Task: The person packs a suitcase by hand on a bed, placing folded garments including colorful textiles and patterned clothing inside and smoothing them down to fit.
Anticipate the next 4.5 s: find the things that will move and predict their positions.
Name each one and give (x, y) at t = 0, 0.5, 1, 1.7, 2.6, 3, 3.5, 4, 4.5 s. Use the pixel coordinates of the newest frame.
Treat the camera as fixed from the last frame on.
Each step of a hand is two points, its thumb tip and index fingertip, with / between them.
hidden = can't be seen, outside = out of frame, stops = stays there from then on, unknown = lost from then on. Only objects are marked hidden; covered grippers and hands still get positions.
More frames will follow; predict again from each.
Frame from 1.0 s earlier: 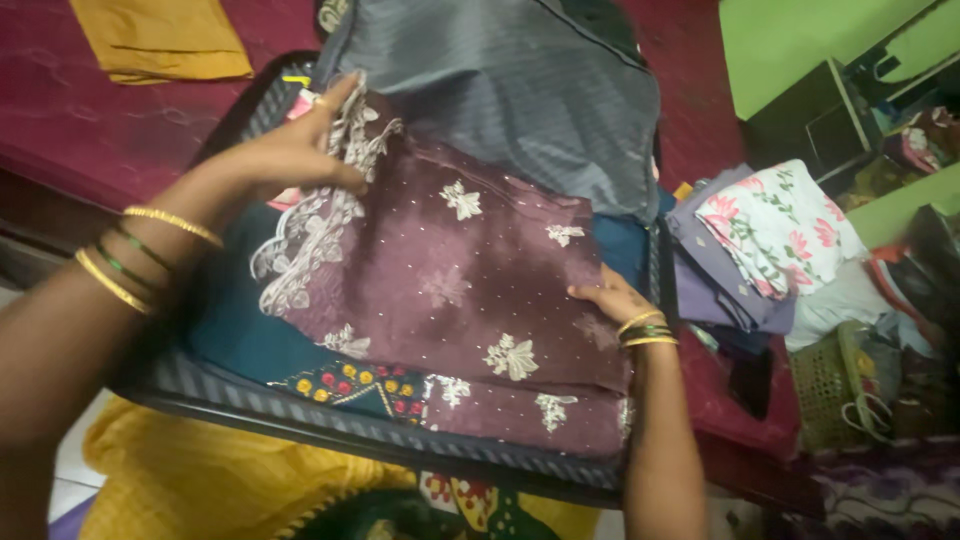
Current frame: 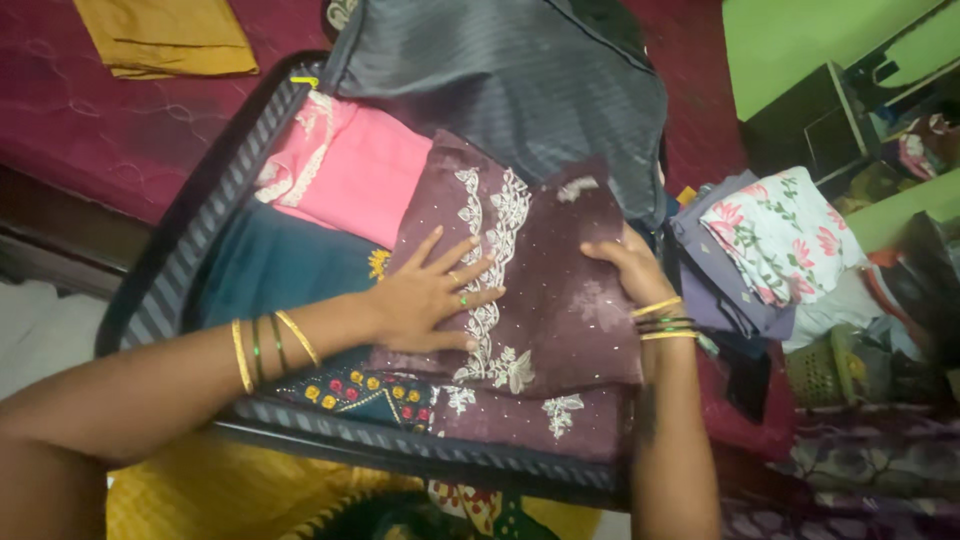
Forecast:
mauve cloth with white embroidery and lace edge: (502, 270) (464, 267) (457, 256) (450, 264) (590, 245) (559, 245) stops
left hand: (475, 349)/(502, 291) (448, 340)/(466, 293) (449, 325)/(437, 330) (417, 215)/(416, 213) (618, 229)/(627, 216) (595, 246)/(611, 234) (537, 242)/(542, 198) (545, 224)/(533, 182) (526, 200)/(529, 147)
right hand: (590, 250)/(585, 215) (409, 248)/(434, 191) (469, 248)/(460, 208) (488, 254)/(487, 226) (605, 289)/(595, 277) (622, 255)/(631, 232) (600, 260)/(626, 231) (607, 258)/(636, 229) (608, 258)/(634, 228)

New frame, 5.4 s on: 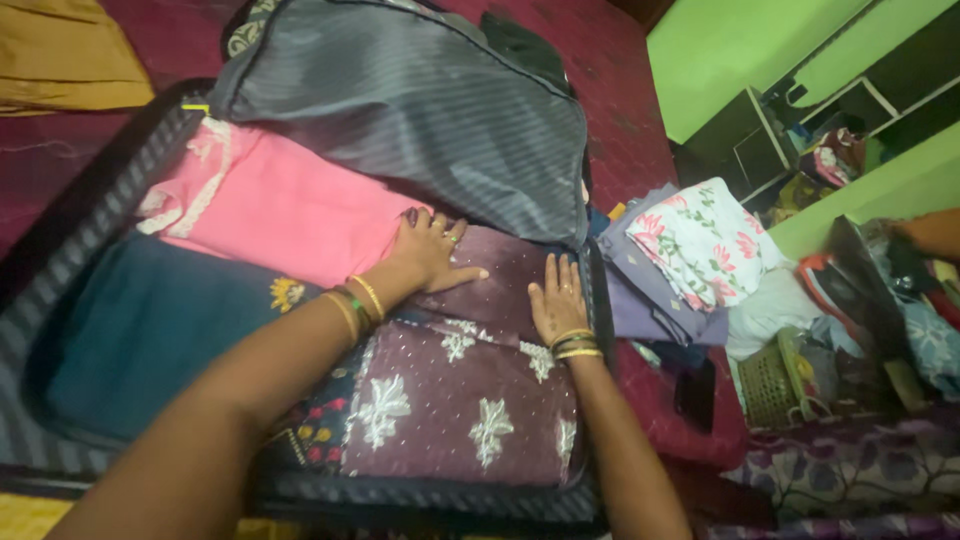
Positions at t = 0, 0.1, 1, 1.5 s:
mauve cloth with white embroidery and lace edge: (492, 270) (491, 277) (448, 266) (448, 266)
white garment with pink floral print: (702, 243) (702, 243) (707, 243) (734, 215)
left hand: (485, 277)/(462, 217) (485, 275)/(463, 217) (629, 276)/(648, 237) (612, 296)/(636, 241)
right hand: (532, 285)/(554, 254) (533, 285)/(554, 255) (645, 260)/(689, 226) (734, 249)/(749, 243)

